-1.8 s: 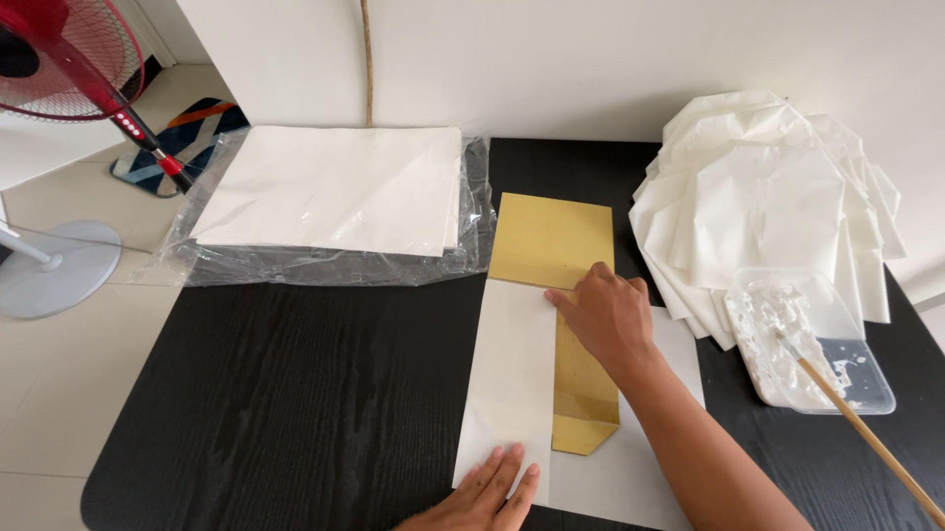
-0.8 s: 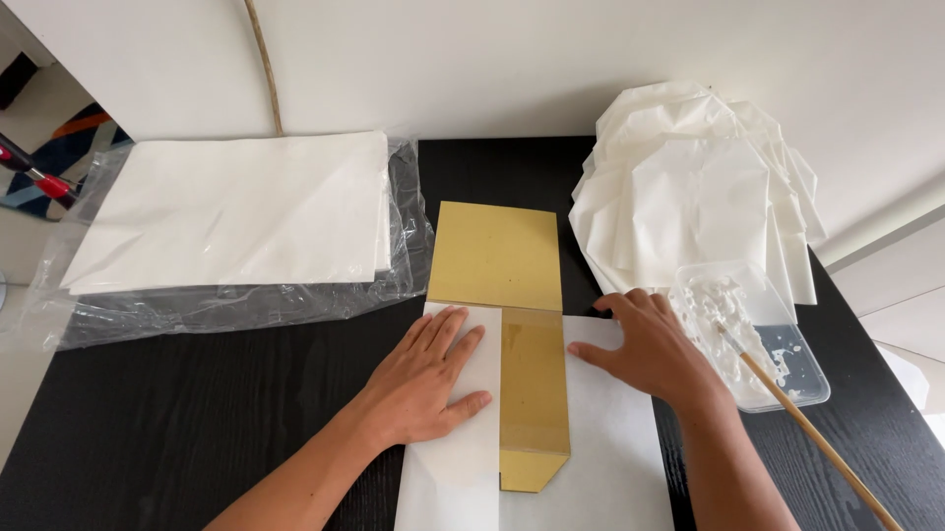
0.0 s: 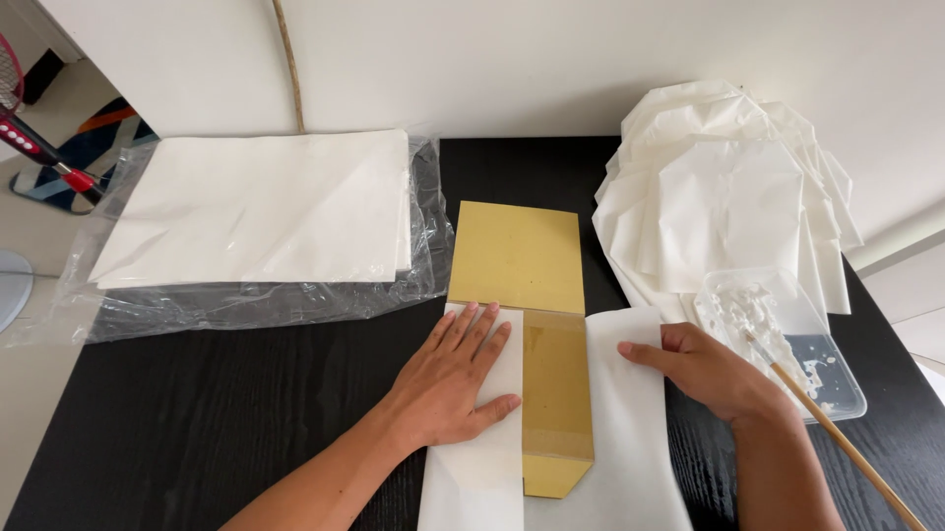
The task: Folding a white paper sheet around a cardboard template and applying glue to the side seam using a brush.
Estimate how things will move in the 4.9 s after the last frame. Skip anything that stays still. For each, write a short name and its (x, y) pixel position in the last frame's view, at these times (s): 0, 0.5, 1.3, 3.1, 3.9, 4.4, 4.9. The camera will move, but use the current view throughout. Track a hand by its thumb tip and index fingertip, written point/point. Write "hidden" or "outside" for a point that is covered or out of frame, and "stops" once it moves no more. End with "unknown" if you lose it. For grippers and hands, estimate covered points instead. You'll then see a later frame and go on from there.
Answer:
white paper sheet: (598, 435) (527, 426) (520, 428) (520, 424) (514, 436) (516, 441) (513, 434)
right hand: (619, 346)/(628, 363) (579, 331)/(561, 351) (571, 370)/(566, 326) outside/(577, 528) (553, 462)/(577, 395) (536, 388)/(576, 328) outside/(532, 485)

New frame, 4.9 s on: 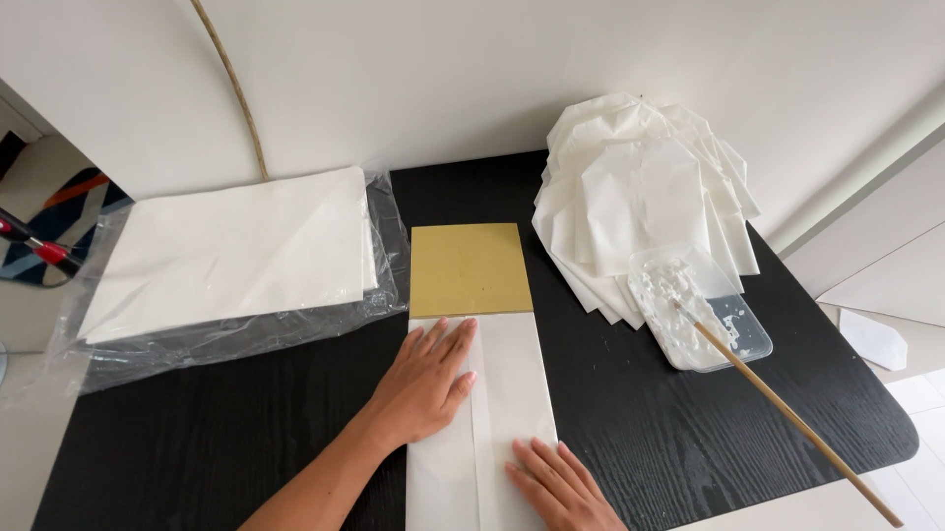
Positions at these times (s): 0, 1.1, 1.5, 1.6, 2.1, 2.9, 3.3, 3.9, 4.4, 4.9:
white paper sheet: (483, 420) (567, 432) (571, 419) (574, 423) (569, 417) (565, 417) (566, 416) (564, 414) stops
wooden-handled glue brush: (783, 409) (783, 409) (783, 409) (783, 409) (802, 407) (862, 438) (885, 430) (900, 416) (768, 401) (731, 400)
left hand: (473, 376)/(473, 326) (504, 361)/(495, 312) (580, 319)/(584, 287) (575, 318)/(583, 293) (573, 313)/(576, 313) stops
right hand: outside/(506, 465) (604, 503)/(607, 494) (635, 510)/(643, 491) (688, 503)/(677, 505) (828, 424)/(819, 417) (923, 440)/(885, 442) outside/(916, 444) outside/(941, 429) (857, 431)/(821, 425) (799, 423)/(776, 419)

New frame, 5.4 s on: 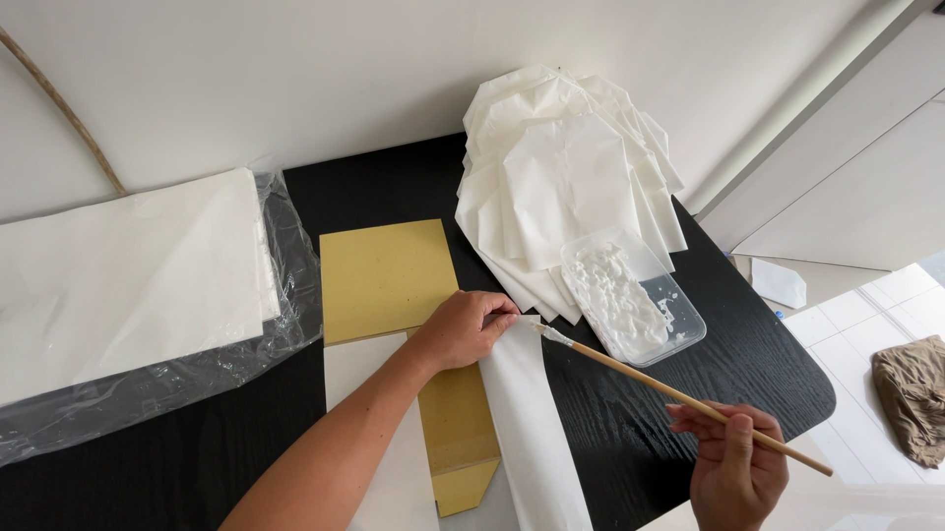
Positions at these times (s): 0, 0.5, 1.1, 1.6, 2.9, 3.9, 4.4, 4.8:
wooden-handled glue brush: (676, 394) (674, 397) (686, 402) (717, 361) (706, 354) (688, 408) (691, 403) (666, 394)
right hand: (745, 415)/(722, 411) (738, 420)/(719, 412) (757, 430)/(730, 419) (786, 363)/(752, 365) (773, 348)/(746, 356) (728, 410)/(703, 408) (726, 406)/(705, 402) (701, 403)/(682, 402)

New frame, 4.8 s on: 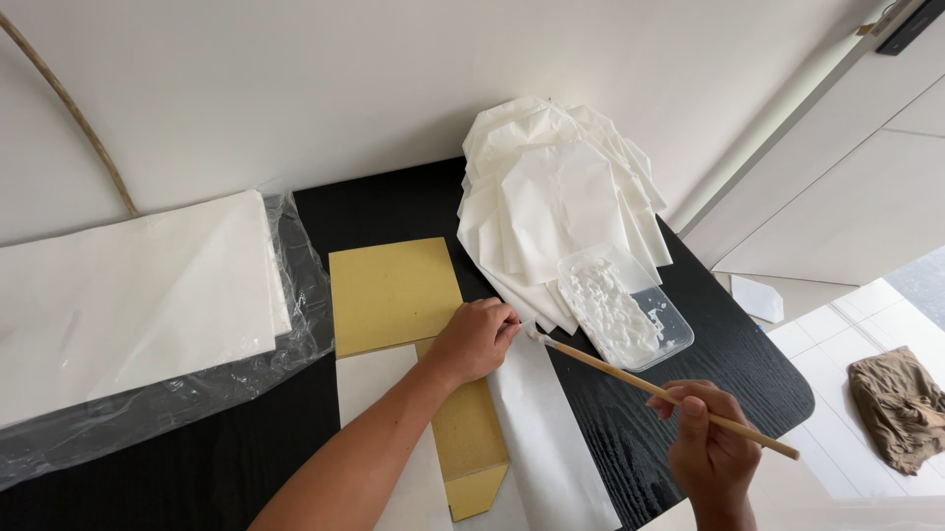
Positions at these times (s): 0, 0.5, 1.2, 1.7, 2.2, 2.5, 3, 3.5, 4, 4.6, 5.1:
wooden-handled glue brush: (660, 392) (666, 404) (728, 462) (705, 463) (665, 441) (655, 440) (704, 488) (682, 471) (694, 492) (703, 492) (714, 507)
right hand: (693, 398)/(675, 398) (690, 409)/(672, 403) (782, 495)/(739, 465) (718, 458)/(709, 452) (666, 443)/(659, 435) (658, 442)/(650, 437) (692, 468)/(683, 472) (668, 462)/(661, 464) (672, 479)/(669, 477) (678, 481)/(672, 480) (682, 488)/(674, 488)

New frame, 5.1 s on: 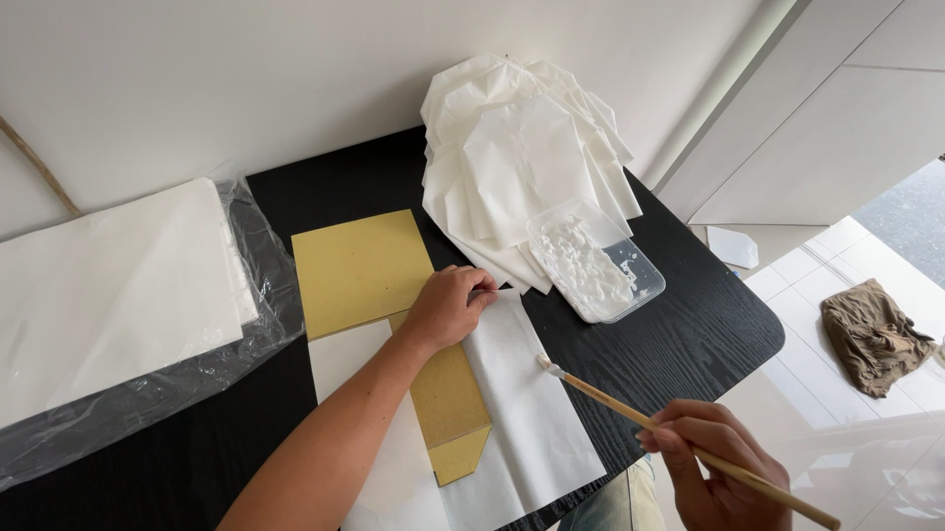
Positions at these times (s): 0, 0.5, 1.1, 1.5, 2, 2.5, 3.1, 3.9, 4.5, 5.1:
wooden-handled glue brush: (691, 447) (694, 443) (710, 475) (720, 484) (713, 454) (736, 475) (744, 494) (767, 523) outside (819, 493)
right hand: (659, 432)/(653, 433) (706, 456)/(696, 446) (757, 501)/(754, 494) (755, 499)/(755, 490) (715, 456)/(710, 452) (750, 483)/(744, 476) (757, 505)/(754, 499) (798, 530)/(797, 520) (822, 529)/(824, 521) (879, 486)/(879, 491)

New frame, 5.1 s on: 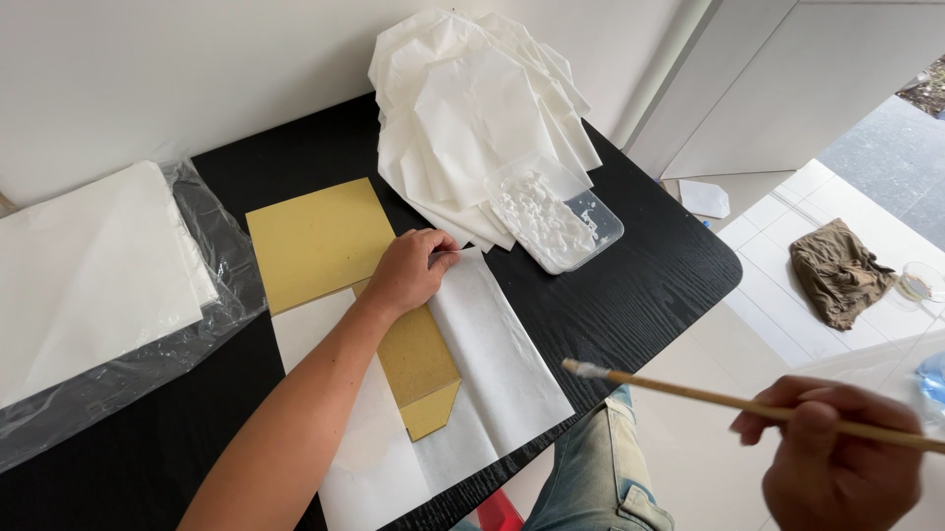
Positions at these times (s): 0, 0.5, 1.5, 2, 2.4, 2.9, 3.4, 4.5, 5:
wooden-handled glue brush: (760, 409) (742, 259) (738, 310) (745, 431) (755, 426) (759, 431) (763, 439) (772, 329) (625, 273)
left hand: (455, 256)/(455, 260) (455, 260)/(456, 265) (456, 263)/(456, 266) (456, 259)/(456, 262) (456, 259)/(456, 261) (457, 258)/(456, 261) (456, 257)/(456, 260) (454, 250)/(451, 258) (442, 242)/(441, 253)
right hand: (812, 394)/(814, 400) (754, 237)/(760, 249) (814, 302)/(812, 291) (799, 438)/(809, 424) (817, 443)/(833, 425) (812, 440)/(830, 421) (826, 450)/(843, 431) (848, 353)/(853, 346) (627, 281)/(628, 268)

